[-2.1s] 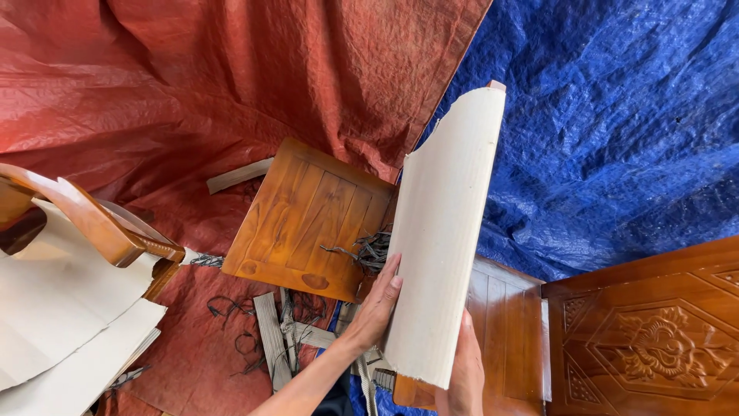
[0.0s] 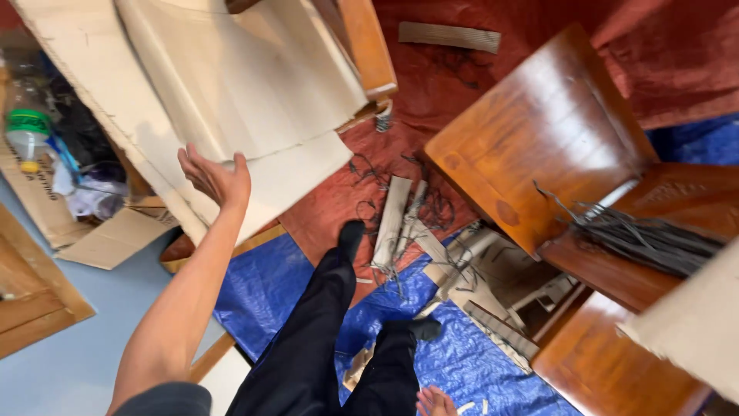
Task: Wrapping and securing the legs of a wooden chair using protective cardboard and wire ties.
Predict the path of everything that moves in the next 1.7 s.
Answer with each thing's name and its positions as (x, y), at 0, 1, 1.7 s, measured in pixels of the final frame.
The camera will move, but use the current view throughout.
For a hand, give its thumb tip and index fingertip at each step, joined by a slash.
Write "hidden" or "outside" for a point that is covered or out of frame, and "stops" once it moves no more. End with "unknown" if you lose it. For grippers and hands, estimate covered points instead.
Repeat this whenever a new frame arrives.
creased cardboard sheet: (248, 75) (288, 252) (387, 118)
left hand: (240, 155)/(191, 142) (287, 356)/(283, 337) (286, 269)/(239, 252)
right hand: (441, 387)/(433, 384) (380, 234)/(377, 237) (438, 180)/(442, 184)

